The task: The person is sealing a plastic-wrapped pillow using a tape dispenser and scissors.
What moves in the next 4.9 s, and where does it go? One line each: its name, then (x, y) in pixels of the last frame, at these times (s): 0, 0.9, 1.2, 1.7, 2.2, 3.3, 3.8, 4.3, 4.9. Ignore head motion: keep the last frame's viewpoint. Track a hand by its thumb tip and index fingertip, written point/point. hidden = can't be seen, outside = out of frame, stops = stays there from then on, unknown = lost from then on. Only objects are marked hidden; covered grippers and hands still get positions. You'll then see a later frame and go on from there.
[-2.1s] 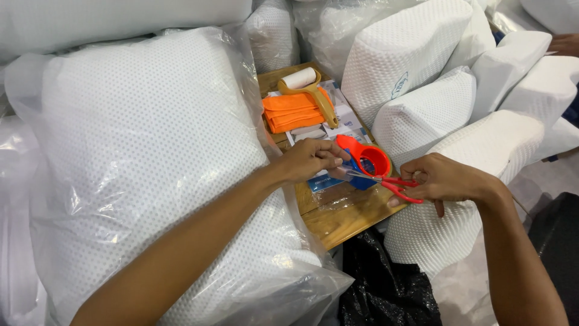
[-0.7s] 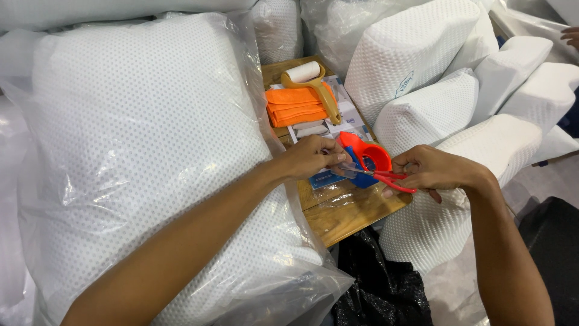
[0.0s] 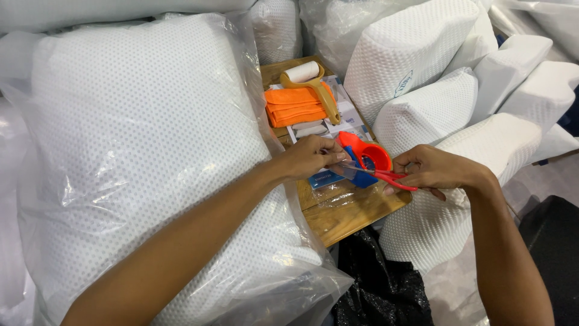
red-handled scissors: (382, 176) (381, 176) (378, 176) (380, 175) (377, 175) (372, 174) (372, 173) (369, 176) (386, 209)
right hand: (385, 194)/(400, 193) (382, 196)/(404, 190) (380, 201)/(395, 189) (383, 200)/(407, 187) (375, 198)/(400, 189) (377, 186)/(391, 186) (382, 184)/(394, 185) (376, 194)/(391, 186) (402, 223)/(416, 214)

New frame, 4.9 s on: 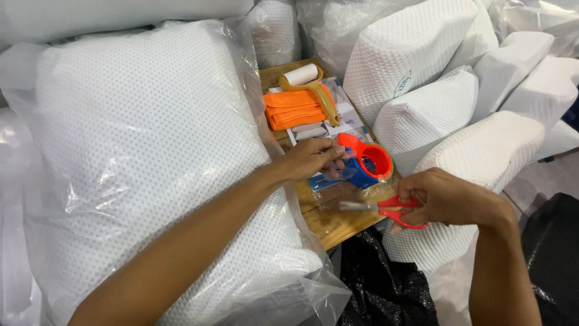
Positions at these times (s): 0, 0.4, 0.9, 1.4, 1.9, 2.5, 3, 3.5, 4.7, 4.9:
red-handled scissors: (385, 209) (333, 222) (324, 222) stops
piece of clear tape: (342, 163) (346, 164) (353, 168) (351, 169) (350, 169) (347, 173) (352, 163) (349, 167) stops
left hand: (342, 150)/(346, 159) (347, 151)/(346, 160) (353, 159)/(348, 162) (356, 162)/(350, 162) (363, 152)/(352, 170) (353, 162)/(350, 165) (358, 148)/(352, 164) (357, 155)/(350, 156) (355, 155)/(348, 162) (356, 154)/(348, 162)
right hand: (402, 223)/(416, 214) (341, 234)/(363, 224) (360, 183)/(370, 172) (386, 162)/(384, 163) (368, 182)/(358, 180) (353, 186)/(357, 172) (358, 163)/(359, 165) (403, 160)/(403, 166) (405, 167)/(407, 169) (404, 170)/(405, 174)

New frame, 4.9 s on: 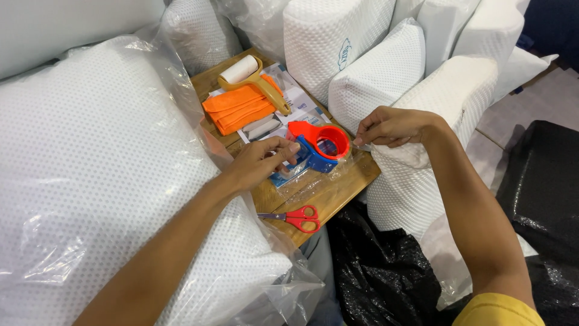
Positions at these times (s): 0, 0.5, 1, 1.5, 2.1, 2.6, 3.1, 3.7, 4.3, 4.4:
piece of clear tape: (296, 161) (296, 161) (296, 162) (297, 162) (294, 162) (295, 162) (285, 170) (300, 164) stops
left hand: (297, 146)/(297, 154) (297, 146)/(297, 152) (297, 146)/(297, 152) (296, 147)/(297, 152) (295, 148)/(296, 151) (284, 162)/(293, 149) (280, 170)/(291, 150) (293, 165)/(293, 161) (296, 165)/(296, 163) (292, 166)/(290, 169)
right hand: (358, 146)/(361, 149) (356, 148)/(359, 150) (356, 148)/(360, 151) (350, 149)/(363, 150) (350, 138)/(363, 142) (308, 166)/(322, 174) (293, 177)/(310, 188) (314, 175)/(316, 171) (305, 222)/(306, 215) (315, 223)/(314, 214)

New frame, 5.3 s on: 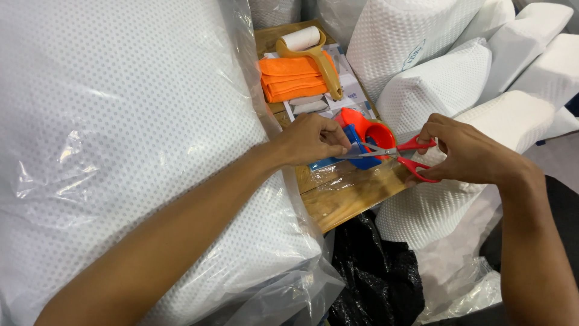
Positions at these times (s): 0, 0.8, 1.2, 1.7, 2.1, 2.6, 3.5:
red-handled scissors: (398, 154) (385, 153) stops
right hand: (422, 176)/(422, 152) (407, 166)/(409, 148) (407, 166)/(414, 149) (409, 164)/(414, 151) (407, 163)/(415, 151) (405, 160)/(423, 152) (406, 165)/(419, 151)

